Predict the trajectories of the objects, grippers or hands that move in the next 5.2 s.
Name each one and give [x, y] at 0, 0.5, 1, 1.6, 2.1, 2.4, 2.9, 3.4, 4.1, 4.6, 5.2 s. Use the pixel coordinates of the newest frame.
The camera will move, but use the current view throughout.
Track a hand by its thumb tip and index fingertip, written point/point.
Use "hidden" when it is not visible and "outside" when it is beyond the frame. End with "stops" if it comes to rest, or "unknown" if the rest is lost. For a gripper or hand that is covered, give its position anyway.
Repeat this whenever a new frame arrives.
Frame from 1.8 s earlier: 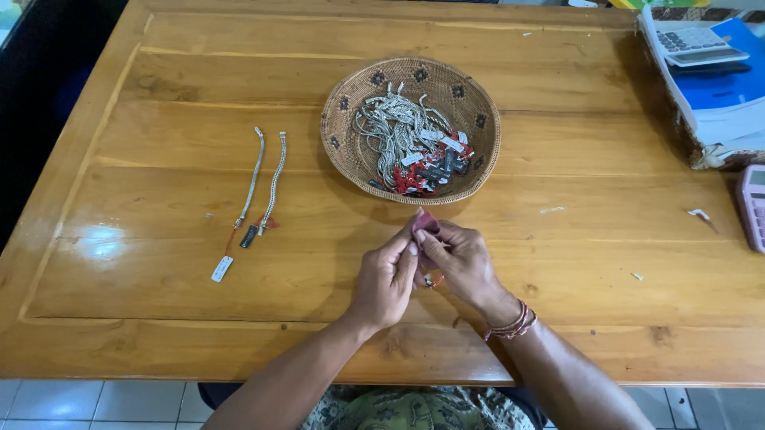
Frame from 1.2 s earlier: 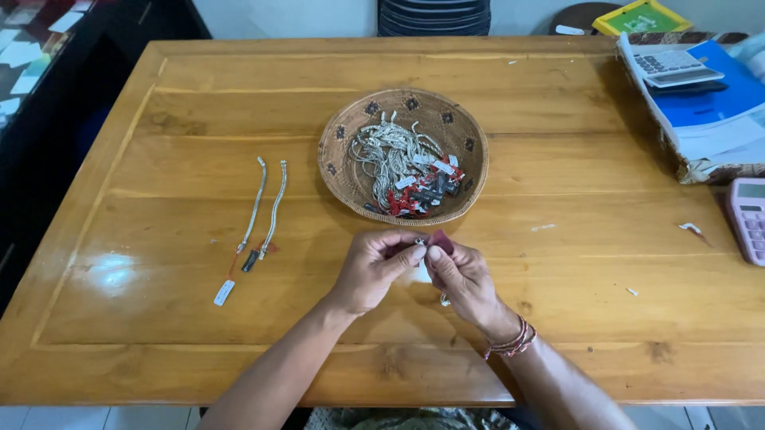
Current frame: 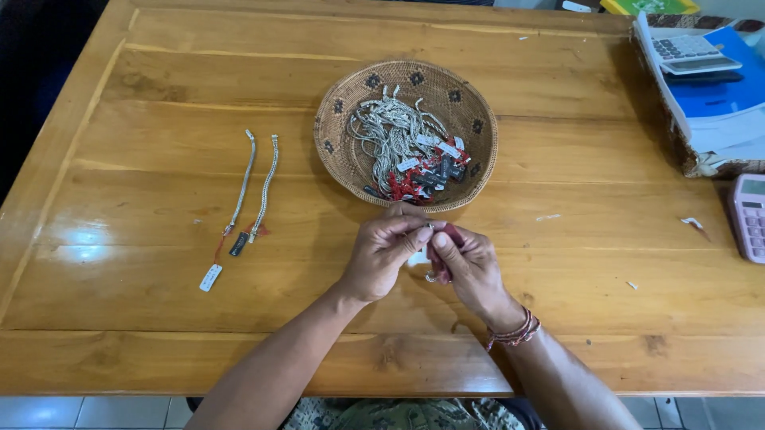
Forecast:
maroon polishing cloth: [442, 253] [428, 250] [426, 255] [424, 258] [426, 265] [434, 263] [425, 269] [416, 273] [438, 280] [448, 255] [456, 272]
silver chain bracelet with white tag: [428, 234] [423, 244] [417, 243] [414, 233] [426, 227] [428, 232] [424, 239] [424, 244] [426, 253] [413, 257] [412, 257]
left hand: [430, 228]/[439, 226] [417, 217]/[425, 209] [415, 215]/[423, 209] [414, 216]/[420, 207] [429, 226]/[433, 218] [431, 228]/[429, 225] [427, 225]/[426, 224] [427, 231]/[422, 231] [433, 232]/[427, 234] [420, 219]/[419, 221] [421, 221]/[419, 225]
right hand: [437, 235]/[426, 247] [420, 243]/[420, 235] [431, 248]/[429, 238] [426, 229]/[415, 242] [431, 233]/[423, 252] [435, 235]/[422, 258] [427, 238]/[422, 258] [429, 240]/[419, 254] [437, 230]/[432, 263] [467, 211]/[444, 223] [447, 249]/[437, 234]

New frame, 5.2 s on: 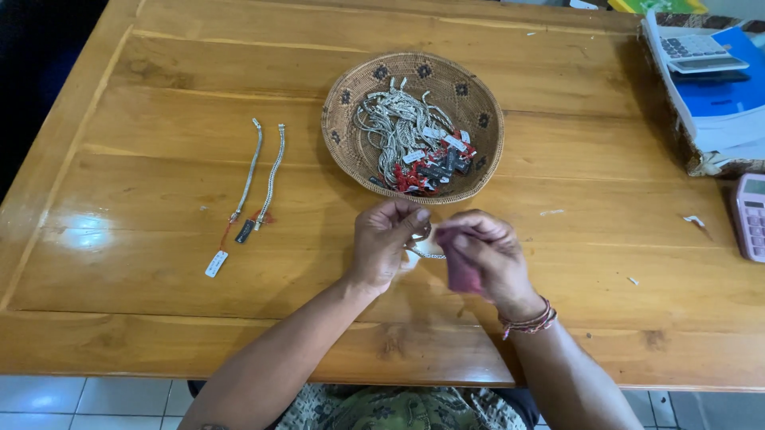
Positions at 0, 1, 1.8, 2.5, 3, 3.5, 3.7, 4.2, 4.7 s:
maroon polishing cloth: [461, 263] [432, 240] [438, 251] [450, 243] [443, 250] [446, 248] [446, 262] [432, 271] [427, 268]
silver chain bracelet with white tag: [417, 247] [415, 244] [425, 258] [429, 253] [433, 245] [433, 247] [428, 233] [418, 232] [416, 232]
left hand: [427, 212]/[424, 216] [429, 216]/[425, 221] [435, 218]/[432, 227] [444, 226]/[443, 231] [444, 220]/[436, 248] [437, 226]/[428, 244] [424, 215]/[421, 236] [404, 208]/[403, 231] [406, 211]/[405, 233]
right hand: [452, 240]/[443, 225] [440, 224]/[431, 232] [437, 226]/[429, 250] [450, 215]/[439, 242] [445, 223]/[436, 241] [441, 220]/[436, 249] [437, 234]/[430, 246] [425, 239]/[418, 247] [422, 245]/[413, 259]

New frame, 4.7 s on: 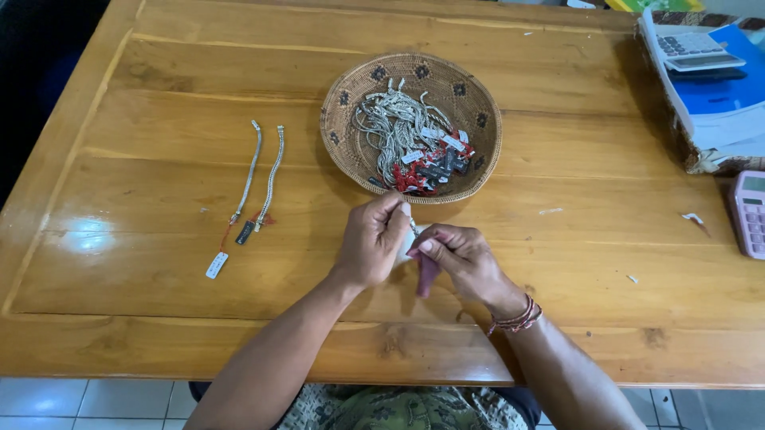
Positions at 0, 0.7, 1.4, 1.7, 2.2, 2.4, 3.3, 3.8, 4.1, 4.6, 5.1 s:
maroon polishing cloth: [426, 268] [406, 263] [424, 240] [428, 237] [413, 238] [419, 237] [409, 239] [412, 236] [407, 267] [403, 255] [421, 245]
silver chain bracelet with white tag: [415, 232] [410, 232] [417, 215] [423, 210] [418, 219] [420, 218] [412, 217] [414, 222] [406, 217] [418, 225] [415, 226]
left hand: [404, 210]/[404, 232] [392, 196]/[400, 219] [400, 190]/[410, 208] [427, 214]/[421, 211] [420, 206]/[418, 204] [421, 207]/[418, 206] [406, 198]/[407, 199] [400, 195]/[404, 193] [401, 196]/[406, 197] [411, 206]/[413, 204] [407, 199]/[408, 199]
right hand: [421, 244]/[412, 259] [420, 241]/[403, 248] [439, 224]/[428, 247] [437, 219]/[426, 243] [428, 234]/[419, 244] [431, 227]/[420, 242] [419, 224]/[412, 245] [421, 226]/[413, 214] [412, 259]/[407, 260] [418, 239]/[418, 233] [427, 246]/[429, 232]

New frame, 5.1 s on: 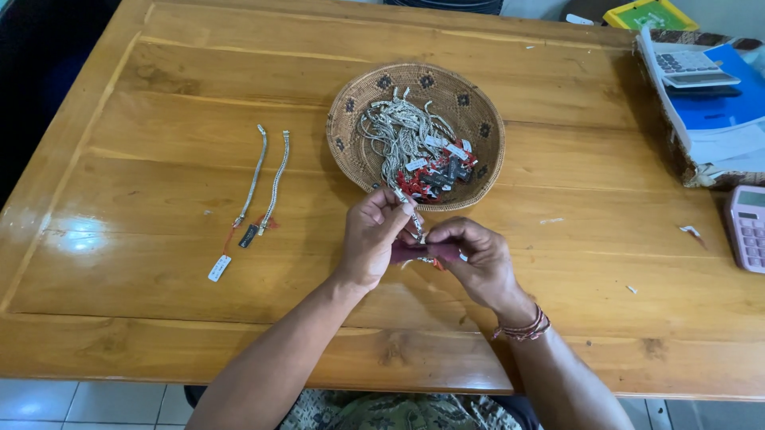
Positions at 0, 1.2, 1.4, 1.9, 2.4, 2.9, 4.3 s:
maroon polishing cloth: [426, 252] [413, 257] [428, 268] [422, 267] [415, 271] [417, 268] [430, 230]
silver chain bracelet with white tag: [420, 233] [411, 225] [413, 227] [408, 225] [403, 225] [397, 221] [409, 240]
left hand: [413, 206]/[414, 206] [402, 197]/[401, 197] [410, 203]/[409, 204] [394, 191]/[390, 195] [385, 186]/[385, 190] [371, 176]/[370, 180] [420, 212]/[428, 211]
right hand: [431, 253]/[433, 239] [417, 246]/[412, 260] [420, 241]/[419, 268] [420, 240]/[417, 269] [411, 250]/[410, 272] [415, 251]/[412, 268] [442, 240]/[450, 234]

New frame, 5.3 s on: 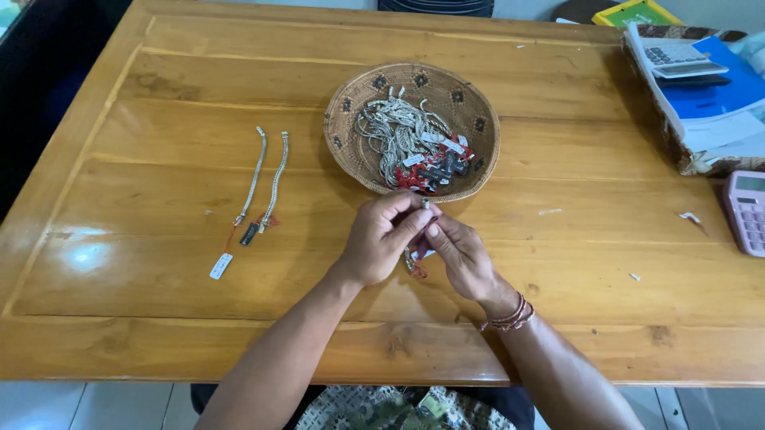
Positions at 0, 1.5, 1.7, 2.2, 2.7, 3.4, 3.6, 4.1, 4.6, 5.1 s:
maroon polishing cloth: [421, 242] [435, 202] [431, 235] [422, 257] [423, 259] [434, 258] [432, 252] [405, 246] [418, 258] [427, 263]
silver chain bracelet with white tag: [412, 241] [426, 215] [424, 215] [409, 244] [418, 250] [419, 244] [423, 244] [419, 239] [409, 220] [409, 223]
left hand: [432, 213]/[434, 227] [424, 219]/[430, 212] [426, 221]/[431, 211] [427, 219]/[431, 218] [434, 229]/[438, 227] [425, 215]/[429, 210] [431, 218]/[430, 217] [424, 209]/[422, 203] [399, 190]/[400, 189] [404, 191]/[410, 188]
right hand: [430, 223]/[413, 241] [447, 231]/[432, 221] [438, 232]/[430, 213] [431, 239]/[412, 227] [432, 242]/[424, 247] [430, 232]/[425, 255] [433, 226]/[420, 243] [418, 239]/[429, 219] [420, 229]/[412, 251] [419, 239]/[413, 259]

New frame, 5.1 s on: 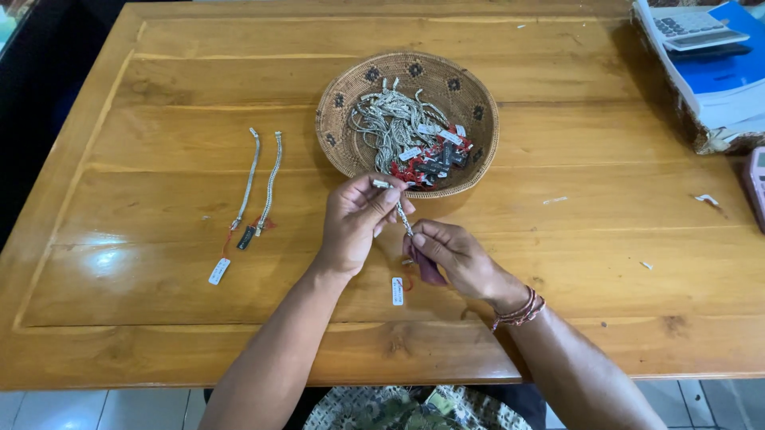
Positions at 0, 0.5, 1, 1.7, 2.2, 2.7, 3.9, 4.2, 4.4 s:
maroon polishing cloth: [426, 263] [443, 244] [415, 244] [413, 235] [395, 248] [420, 222] [427, 236] [426, 241] [416, 242]
silver chain bracelet with white tag: [405, 222] [432, 221] [418, 217] [418, 210] [372, 203] [409, 196] stops
left hand: [397, 190]/[404, 186] [409, 192]/[415, 221] [410, 192]/[414, 192] [423, 204]/[426, 204] [355, 167]/[363, 168] [421, 202]/[423, 209] [415, 203]/[419, 197] [417, 207]/[420, 201] [410, 204]/[412, 200]
right hand: [416, 238]/[411, 259] [440, 214]/[421, 220] [422, 234]/[425, 219] [422, 225]/[438, 210] [405, 238]/[402, 254] [432, 215]/[422, 195] [432, 218]/[424, 204] [426, 222]/[425, 221] [409, 253]/[416, 235]

